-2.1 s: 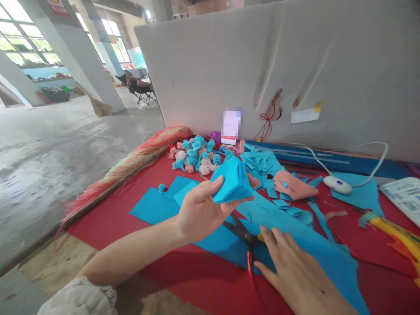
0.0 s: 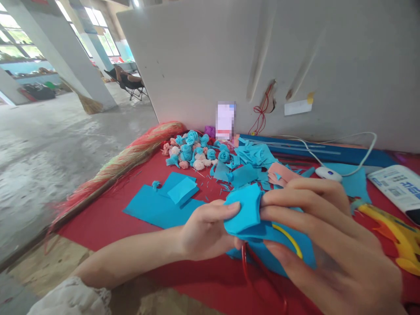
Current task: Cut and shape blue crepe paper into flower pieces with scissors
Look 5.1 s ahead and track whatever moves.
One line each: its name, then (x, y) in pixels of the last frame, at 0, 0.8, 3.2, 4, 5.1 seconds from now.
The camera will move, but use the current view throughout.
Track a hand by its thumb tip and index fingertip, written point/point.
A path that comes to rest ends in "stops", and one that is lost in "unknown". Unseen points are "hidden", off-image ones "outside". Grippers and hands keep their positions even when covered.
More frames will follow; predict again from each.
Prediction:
folded stack of blue crepe paper: (245, 213) (246, 217) (246, 207) (246, 202) (248, 216)
left hand: (239, 206)/(233, 243) (239, 205)/(238, 243) (240, 198)/(234, 236) (237, 197)/(230, 235) (232, 214)/(250, 231)
right hand: (268, 231)/(258, 218) (263, 235)/(260, 225) (263, 228)/(271, 236) (248, 215)/(261, 211) (252, 222)/(257, 230)

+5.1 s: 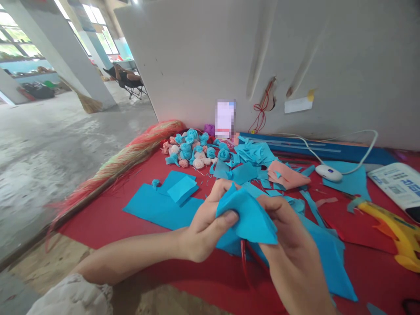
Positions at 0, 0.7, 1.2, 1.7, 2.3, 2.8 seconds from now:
folded stack of blue crepe paper: (247, 214) (249, 222) (248, 216) (252, 219) (247, 211) (218, 169)
left hand: (231, 212)/(248, 229) (239, 219)/(244, 234) (241, 218)/(242, 229) (246, 220)/(243, 235) (238, 211)/(247, 225) (214, 167)/(234, 188)
right hand: (251, 220)/(255, 228) (253, 223)/(255, 227) (248, 214)/(252, 222) (251, 211)/(250, 218) (255, 217)/(250, 209) (259, 225)/(252, 205)

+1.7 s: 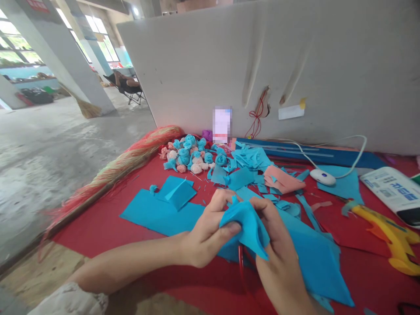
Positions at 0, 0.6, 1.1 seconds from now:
folded stack of blue crepe paper: (246, 224) (241, 216) (214, 176)
left hand: (240, 225)/(238, 239) (232, 216)/(242, 230) (210, 173)/(229, 194)
right hand: (246, 216)/(244, 223) (249, 222)/(244, 214) (256, 230)/(249, 210)

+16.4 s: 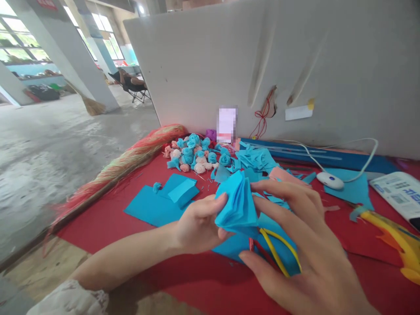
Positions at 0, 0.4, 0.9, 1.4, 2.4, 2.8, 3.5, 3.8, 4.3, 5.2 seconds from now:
folded stack of blue crepe paper: (237, 204) (241, 209) (248, 222) stops
left hand: (231, 198)/(220, 233) (230, 197)/(224, 228) (240, 214)/(234, 242) (243, 218)/(250, 242) (241, 215)/(231, 246) (240, 212)/(235, 245) (243, 220)/(256, 233) (244, 222)/(264, 226) (245, 216)/(236, 240) (245, 219)/(240, 236)
right hand: (248, 235)/(243, 206) (260, 246)/(251, 212) (275, 234)/(266, 246) (268, 236)/(266, 253) (261, 241)/(265, 239) (252, 256)/(252, 235) (272, 239)/(264, 236) (271, 227)/(272, 237) (268, 231)/(260, 242) (273, 231)/(264, 240)

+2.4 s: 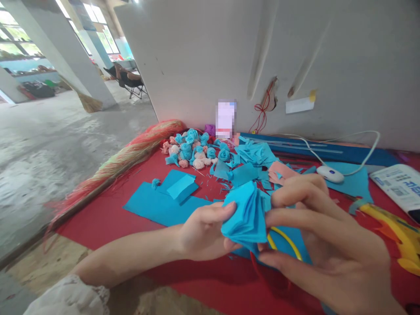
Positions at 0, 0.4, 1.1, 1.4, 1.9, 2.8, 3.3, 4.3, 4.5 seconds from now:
left hand: (239, 209)/(229, 241) (238, 207)/(233, 239) (241, 214)/(255, 227) (242, 216)/(263, 220) (243, 210)/(234, 234) (243, 213)/(238, 231) (243, 214)/(238, 233) (244, 215)/(230, 232) (245, 215)/(233, 234)
right hand: (260, 235)/(263, 233) (251, 250)/(251, 229) (271, 233)/(262, 230) (270, 221)/(271, 231) (267, 225)/(258, 236) (272, 224)/(263, 234) (279, 224)/(275, 238) (270, 229)/(266, 235) (271, 229)/(260, 227)

